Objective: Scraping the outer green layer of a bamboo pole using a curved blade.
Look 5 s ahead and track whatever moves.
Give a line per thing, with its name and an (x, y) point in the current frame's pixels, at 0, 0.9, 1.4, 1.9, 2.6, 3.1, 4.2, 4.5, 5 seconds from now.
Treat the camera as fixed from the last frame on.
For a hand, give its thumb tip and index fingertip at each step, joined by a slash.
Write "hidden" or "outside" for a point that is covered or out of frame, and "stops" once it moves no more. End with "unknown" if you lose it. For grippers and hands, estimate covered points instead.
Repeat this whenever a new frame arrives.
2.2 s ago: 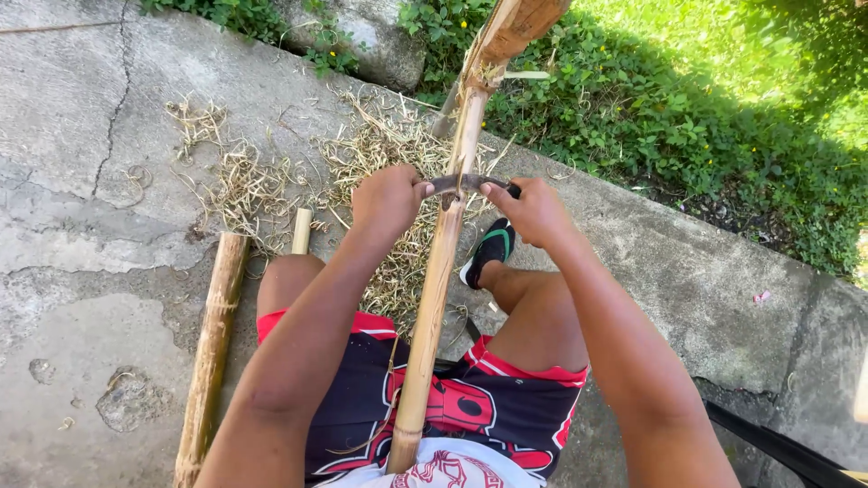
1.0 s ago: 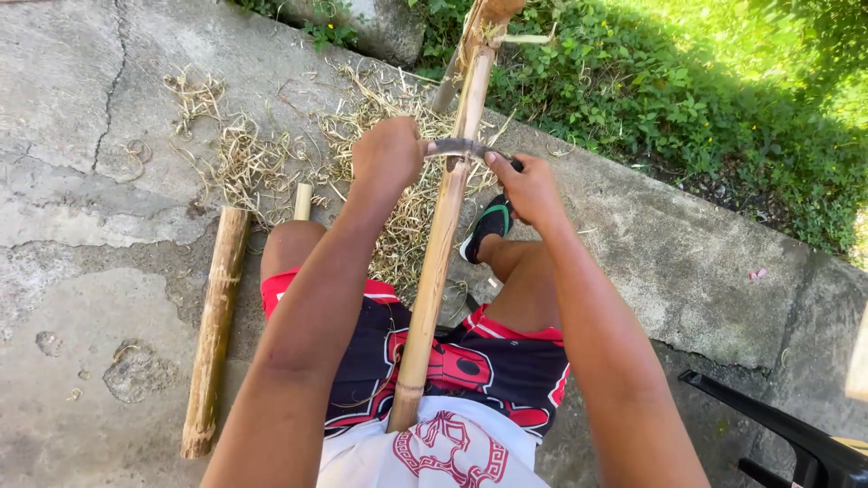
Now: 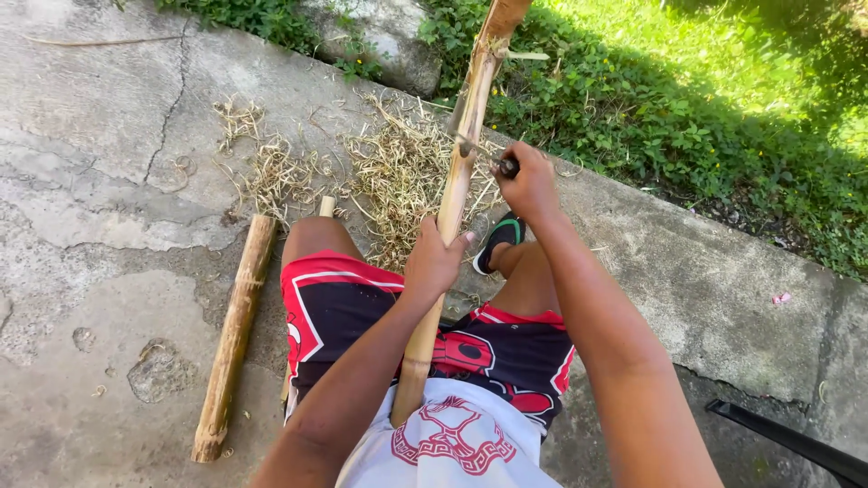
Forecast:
curved blade with black handle: (475, 148) (498, 69) (492, 75) (487, 119) (487, 117) (487, 93) (483, 124) (491, 100) (483, 129)
long scraped bamboo pole: (450, 217) (450, 198) stops
left hand: (472, 234)/(439, 223) (468, 54)/(459, 52) (460, 62)/(452, 74) (454, 103)/(445, 113) (443, 114)/(438, 131) (457, 76)/(444, 86) (445, 132)/(431, 143) (458, 88)/(443, 99) (453, 116)/(437, 125)
right hand: (497, 171)/(508, 157) (513, 78)/(524, 104) (507, 84)/(522, 112) (497, 132)/(508, 154) (498, 120)/(508, 141) (501, 103)/(510, 125) (495, 129)/(507, 157) (502, 108)/(510, 130) (494, 140)/(508, 160)

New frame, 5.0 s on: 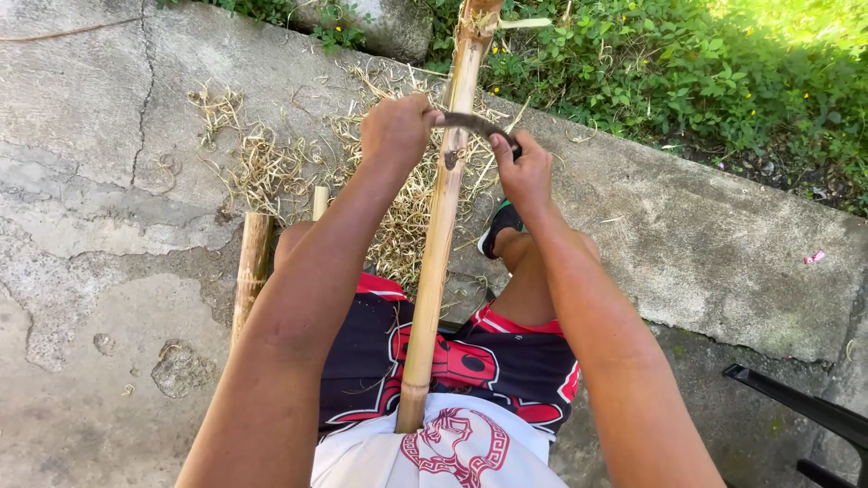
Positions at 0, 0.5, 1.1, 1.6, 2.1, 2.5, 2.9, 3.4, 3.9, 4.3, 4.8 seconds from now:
curved blade with black handle: (479, 125) (475, 136) (518, 122) (475, 160) (478, 147) (474, 173) (464, 205) (462, 162) (460, 256) (491, 216) (492, 203)
left hand: (443, 114)/(426, 124) (433, 124)/(421, 137) (467, 140)/(446, 139) (407, 133)/(403, 112) (437, 132)/(434, 131) (432, 157)/(432, 165) (414, 195)/(416, 196) (418, 147)/(421, 148) (406, 247)/(405, 247) (434, 167)/(419, 148) (451, 146)/(462, 167)
right hand: (491, 138)/(508, 157) (491, 147)/(503, 179) (537, 160)/(521, 185) (502, 180)/(508, 197) (492, 167)/(501, 185) (492, 192)/(508, 209) (476, 220)/(491, 232) (476, 180)/(499, 197) (478, 279)/(487, 282) (499, 266)/(516, 266) (516, 237)/(545, 236)

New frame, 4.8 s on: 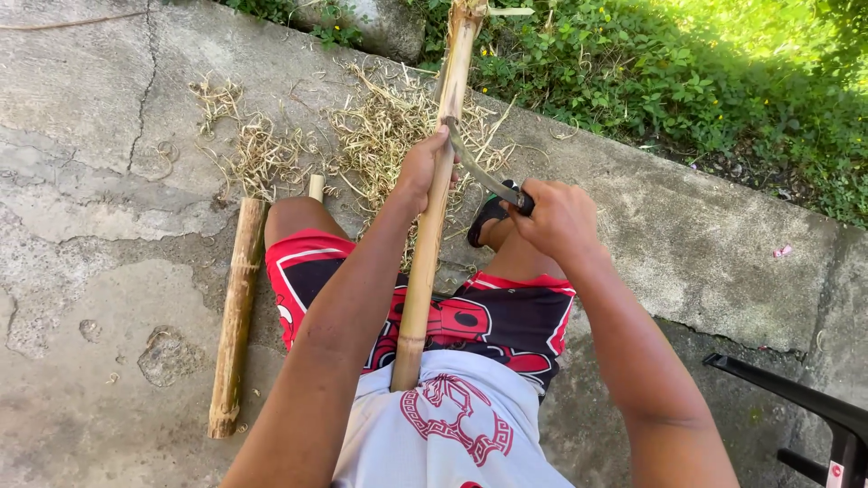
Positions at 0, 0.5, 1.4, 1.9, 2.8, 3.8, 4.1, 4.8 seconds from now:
right hand: (504, 206)/(530, 206) (514, 187)/(536, 189) (511, 202)/(523, 197) (521, 194)/(535, 192) (521, 209)/(528, 203) (517, 192)/(525, 191) (518, 207)/(527, 201) (523, 200)/(531, 196)

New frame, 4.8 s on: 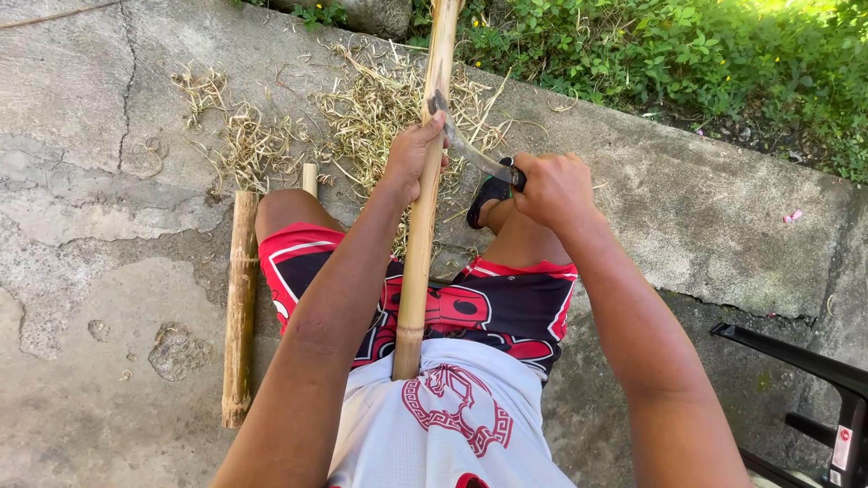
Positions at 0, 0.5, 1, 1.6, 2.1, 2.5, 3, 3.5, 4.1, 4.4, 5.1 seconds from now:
curved blade with black handle: (476, 157) (471, 151) (474, 155) (473, 154) (471, 153) (470, 145) (471, 159) (468, 156) (497, 146) (474, 160) (470, 149)
left hand: (440, 115)/(442, 135) (441, 105)/(446, 140) (443, 108)/(448, 138) (441, 105)/(447, 136) (435, 101)/(448, 134) (439, 97)/(448, 133) (431, 104)/(448, 135) (439, 102)/(446, 139) (450, 70)/(425, 76) (426, 87)/(441, 116) (440, 98)/(450, 132)
right hand: (517, 183)/(526, 178) (513, 181)/(521, 176) (513, 184)/(524, 179) (515, 184)/(521, 175) (508, 182)/(520, 176) (509, 175)/(519, 169) (505, 189)/(519, 183) (508, 182)/(516, 178) (500, 184)/(525, 195) (506, 193)/(520, 187) (511, 180)/(520, 176)

